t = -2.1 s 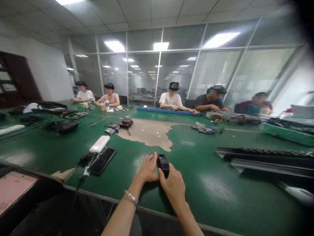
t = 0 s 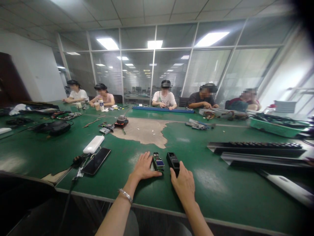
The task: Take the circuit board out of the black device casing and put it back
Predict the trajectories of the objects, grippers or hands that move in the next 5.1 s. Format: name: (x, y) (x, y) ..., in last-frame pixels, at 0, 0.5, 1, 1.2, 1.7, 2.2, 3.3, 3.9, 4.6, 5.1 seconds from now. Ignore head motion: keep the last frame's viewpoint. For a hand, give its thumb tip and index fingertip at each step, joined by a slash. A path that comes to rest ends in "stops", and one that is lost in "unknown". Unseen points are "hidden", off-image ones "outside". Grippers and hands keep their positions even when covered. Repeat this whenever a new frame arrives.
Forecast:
black device casing: (173, 163) (173, 161) (159, 158) (158, 159) (158, 162) (158, 162) (178, 164) (177, 164) (167, 156) (161, 160)
right hand: (173, 169)/(181, 162) (173, 165)/(181, 158) (159, 161)/(167, 153) (158, 163)/(165, 154) (159, 167)/(165, 159) (157, 167)/(165, 160) (177, 169)/(186, 163) (175, 169)/(185, 161) (167, 160)/(174, 154) (160, 163)/(166, 156)

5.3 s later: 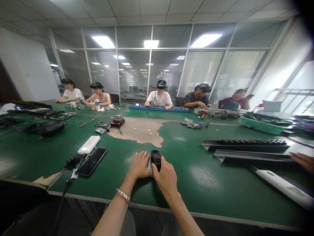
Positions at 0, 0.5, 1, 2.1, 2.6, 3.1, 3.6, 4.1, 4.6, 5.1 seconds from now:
black device casing: (156, 160) (156, 162) (163, 154) (175, 164) (174, 162) (158, 158) (156, 162) (157, 162) (160, 158) (176, 162)
right hand: (156, 165)/(162, 157) (155, 167)/(162, 159) (162, 159)/(171, 152) (172, 168)/(184, 161) (173, 165)/(181, 160) (158, 160)/(164, 154) (157, 167)/(163, 160) (156, 167)/(164, 159) (159, 160)/(166, 154) (175, 165)/(183, 159)

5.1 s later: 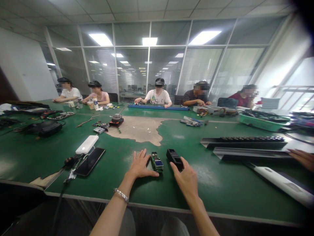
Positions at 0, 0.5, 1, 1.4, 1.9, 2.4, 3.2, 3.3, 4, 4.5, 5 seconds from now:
black device casing: (175, 160) (174, 164) (174, 163) (165, 155) (157, 159) (156, 162) (162, 153) (168, 152) (176, 162) (176, 163) (165, 155)
right hand: (174, 163)/(182, 158) (173, 168)/(180, 161) (173, 168)/(182, 161) (165, 158)/(173, 152) (156, 162)/(163, 155) (157, 167)/(162, 160) (161, 158)/(169, 151) (167, 157)/(175, 151) (175, 167)/(184, 161) (174, 167)/(185, 160) (165, 160)/(172, 153)

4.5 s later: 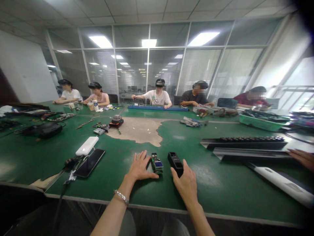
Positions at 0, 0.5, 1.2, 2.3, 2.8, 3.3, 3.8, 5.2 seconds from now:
black device casing: (176, 163) (164, 156) (156, 163) (172, 157) (178, 163) (178, 163) (162, 155) (156, 163)
right hand: (174, 168)/(184, 160) (164, 161)/(172, 154) (156, 168)/(162, 159) (172, 161)/(181, 154) (177, 168)/(186, 161) (178, 168)/(186, 161) (163, 159)/(170, 151) (156, 168)/(163, 159)

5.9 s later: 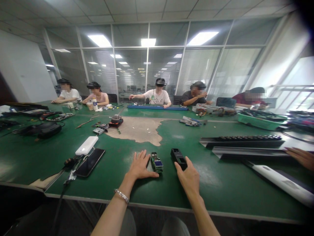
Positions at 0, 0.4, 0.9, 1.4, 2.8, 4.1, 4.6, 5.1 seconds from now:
black device casing: (179, 159) (180, 162) (175, 160) (158, 158) (157, 157) (175, 161) (160, 157) (157, 158)
right hand: (178, 163)/(187, 157) (179, 167)/(188, 161) (175, 163)/(183, 157) (158, 160)/(166, 152) (157, 160)/(166, 149) (176, 164)/(185, 157) (160, 160)/(170, 151) (156, 163)/(166, 152)

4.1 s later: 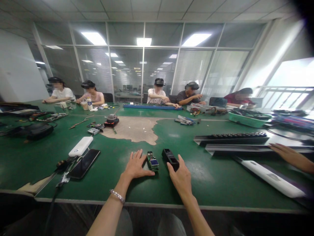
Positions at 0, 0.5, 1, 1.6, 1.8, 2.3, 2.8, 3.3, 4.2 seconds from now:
black device casing: (170, 159) (155, 156) (152, 157) (152, 158) (151, 161) (152, 161) (156, 153) (172, 158) (171, 159)
right hand: (171, 163)/(179, 155) (155, 159)/(165, 150) (152, 162)/(161, 151) (152, 162)/(160, 151) (152, 166)/(160, 154) (151, 167)/(160, 155) (157, 157)/(166, 148) (173, 162)/(181, 154) (172, 164)/(181, 156)

